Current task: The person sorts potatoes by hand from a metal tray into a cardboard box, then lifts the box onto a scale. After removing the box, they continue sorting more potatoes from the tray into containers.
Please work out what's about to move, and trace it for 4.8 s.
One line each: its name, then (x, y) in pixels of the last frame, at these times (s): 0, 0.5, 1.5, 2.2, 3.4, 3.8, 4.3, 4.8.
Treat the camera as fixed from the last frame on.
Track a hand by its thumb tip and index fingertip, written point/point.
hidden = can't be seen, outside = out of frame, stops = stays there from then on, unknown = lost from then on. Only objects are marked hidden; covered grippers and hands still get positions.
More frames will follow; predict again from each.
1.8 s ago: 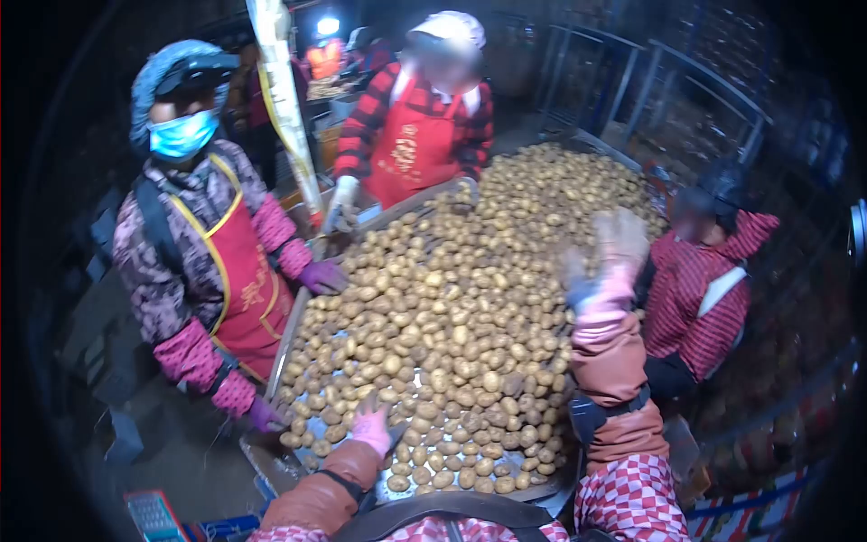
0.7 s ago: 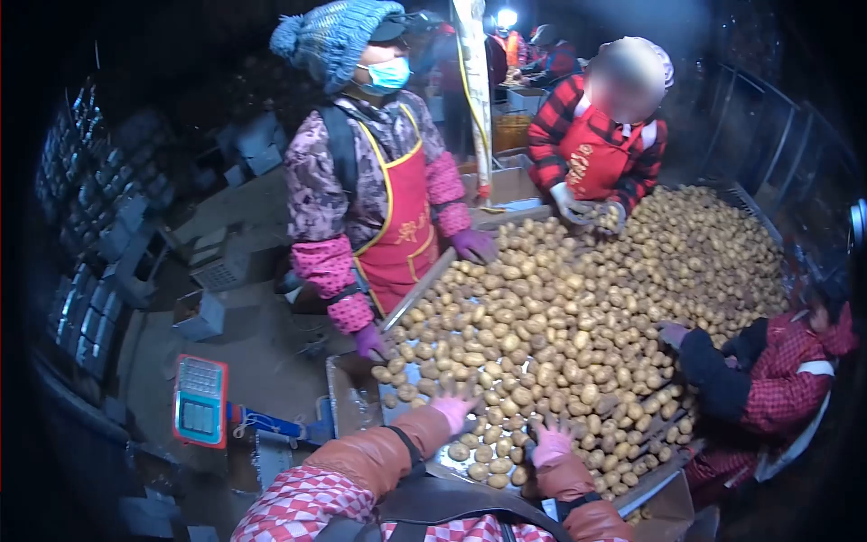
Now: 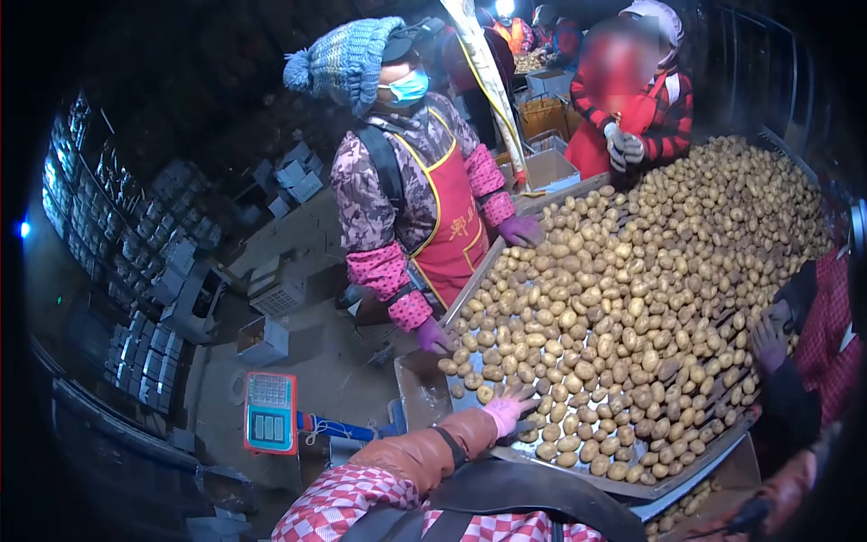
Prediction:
handful of yellow potatoes: hidden hidden hidden hidden (629, 357) (645, 387) (697, 502) hidden
left hand: (538, 427)/(544, 400) (547, 440)/(567, 414) (560, 407)/(565, 394) (523, 396)/(525, 378) (586, 394)/(598, 372) (568, 344)/(560, 320) (554, 425)/(570, 394) (580, 409)/(598, 389)
right hand: (795, 397)/(794, 382) (808, 414)/(803, 408) (584, 442)/(598, 433) (655, 375)/(659, 366) (634, 364)/(631, 354) (659, 374)/(639, 369) (691, 495)/(699, 484) (677, 414)/(690, 403)

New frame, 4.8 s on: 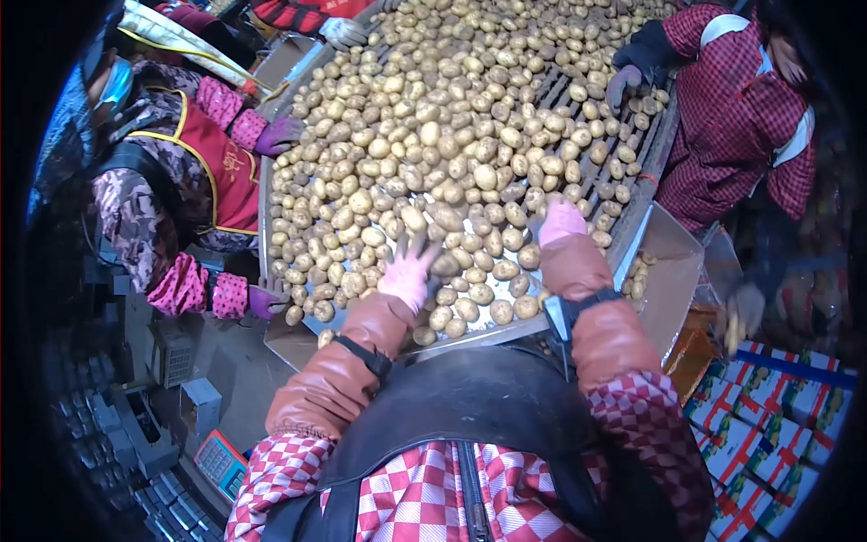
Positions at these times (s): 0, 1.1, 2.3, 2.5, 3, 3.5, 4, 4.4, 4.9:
yellow potato: (536, 203) (647, 274) hidden hidden hidden hidden hidden hidden hidden
left hand: (437, 275)/(441, 245) (436, 306)/(422, 268) (441, 298)/(425, 270) (426, 315)/(414, 288) (247, 271)/(265, 261) (312, 277)/(327, 266) (359, 317)/(368, 312) (390, 335)/(393, 335) (365, 297)/(366, 305)
right hand: (551, 223)/(560, 203) (657, 276)/(653, 264) (637, 239)/(623, 230) (525, 229)/(508, 223) (555, 242)/(547, 207) (766, 301)/(782, 255) (783, 202)/(776, 182) (537, 295)/(538, 291) (753, 140)/(751, 128)

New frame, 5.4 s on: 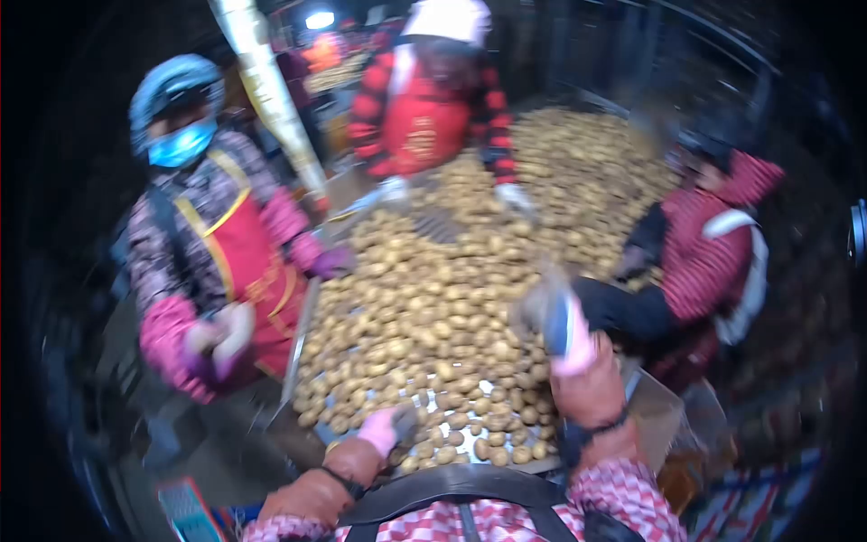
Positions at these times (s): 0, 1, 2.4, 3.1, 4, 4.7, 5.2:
left hand: (419, 418)/(417, 411) (247, 264)/(286, 221) (407, 447)/(394, 421) (428, 447)/(426, 416) (383, 415)/(388, 419) (411, 446)/(411, 425) (395, 418)/(393, 405)
right hand: (552, 289)/(526, 286) (785, 434)/(794, 398) (457, 389)/(460, 349) (478, 408)/(468, 412) (483, 430)/(490, 429) (471, 457)/(471, 453) (454, 457)/(449, 430)

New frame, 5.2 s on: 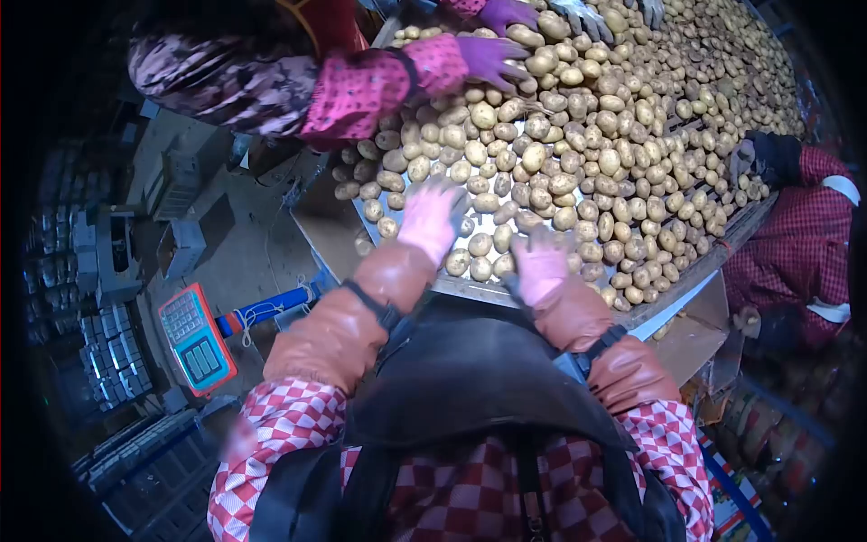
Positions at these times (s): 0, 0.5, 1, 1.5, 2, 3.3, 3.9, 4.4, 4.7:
brownish potato: hidden hidden (534, 107) (572, 158) (581, 362) hidden hidden hidden hidden
yellow potato: hidden hidden hidden hidden hidden hidden hidden (360, 173) (509, 244)
left hand: (461, 206)/(462, 188) (465, 221)/(456, 200) (465, 234)/(458, 201) (440, 226)/(427, 196) (539, 208)/(539, 163) (475, 151)/(466, 127) (378, 196)/(382, 181) (381, 176)/(371, 172) (498, 225)/(495, 218)
right hand: (517, 273)/(521, 236) (551, 214)/(578, 182) (536, 123)/(537, 106) (574, 139)/(572, 130) (586, 385)/(593, 370) (489, 262)/(479, 241) (497, 253)/(500, 245) (511, 262)/(509, 247) (490, 257)/(493, 218)

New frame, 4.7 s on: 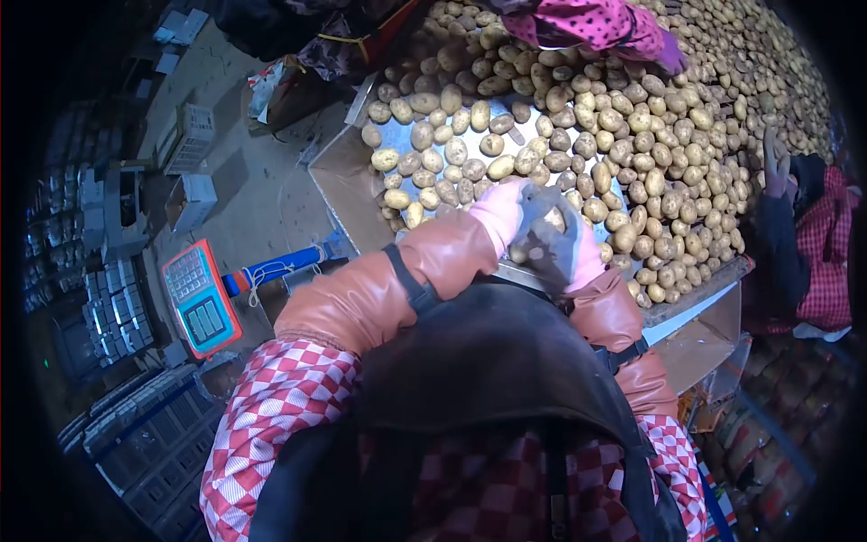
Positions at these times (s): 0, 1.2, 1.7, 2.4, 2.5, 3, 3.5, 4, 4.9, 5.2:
yellow potato: (553, 218) hidden (628, 287) hidden hidden hidden hidden hidden hidden hidden
left hand: (542, 198)/(539, 190) (511, 190)/(506, 182) (526, 204)/(535, 170) (563, 206)/(579, 185) (576, 198)/(586, 174) (495, 199)/(489, 171) (476, 194)/(474, 169) (552, 196)/(564, 164) (515, 123)/(513, 118) (378, 231)/(374, 206)
right hand: (534, 229)/(541, 188) (609, 224)/(611, 199) (641, 279)/(630, 266) (640, 458)/(635, 454) (653, 439)/(649, 431) (616, 262)/(641, 244) (623, 180)/(647, 154) (592, 210)/(589, 190) (590, 195)/(586, 183) (598, 119)/(608, 93)

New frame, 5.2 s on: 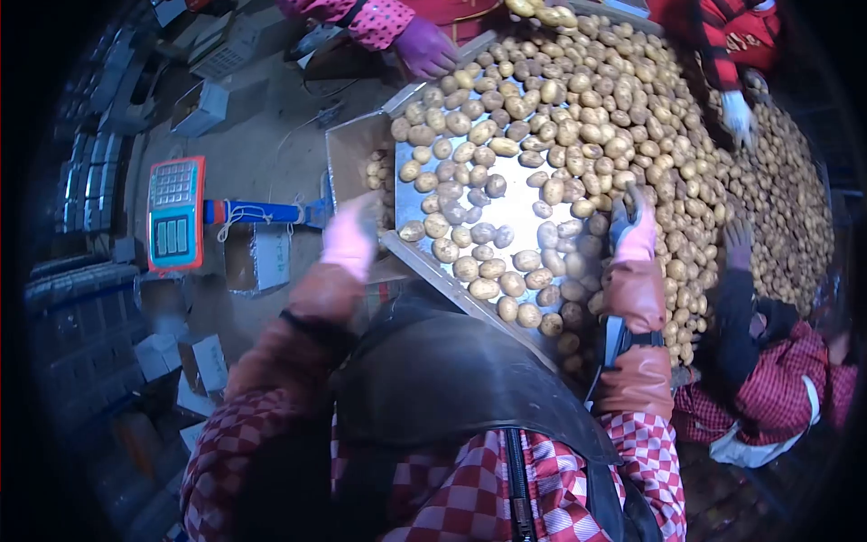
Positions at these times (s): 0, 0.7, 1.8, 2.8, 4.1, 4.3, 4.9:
small yellow potato: hidden hidden hidden hidden (608, 413) (613, 424) (652, 482)
left hand: (371, 222)/(377, 198) (435, 170)/(452, 157) (503, 153)/(503, 150) (523, 200)/(538, 178) (542, 274)/(572, 255) (567, 292)/(593, 264) (563, 290)/(585, 263)
right hand: (609, 204)/(629, 185) (589, 276)/(591, 263) (563, 244)/(561, 232) (569, 291)/(563, 272) (625, 416)/(613, 394) (627, 431)/(620, 410) (641, 486)/(642, 484)

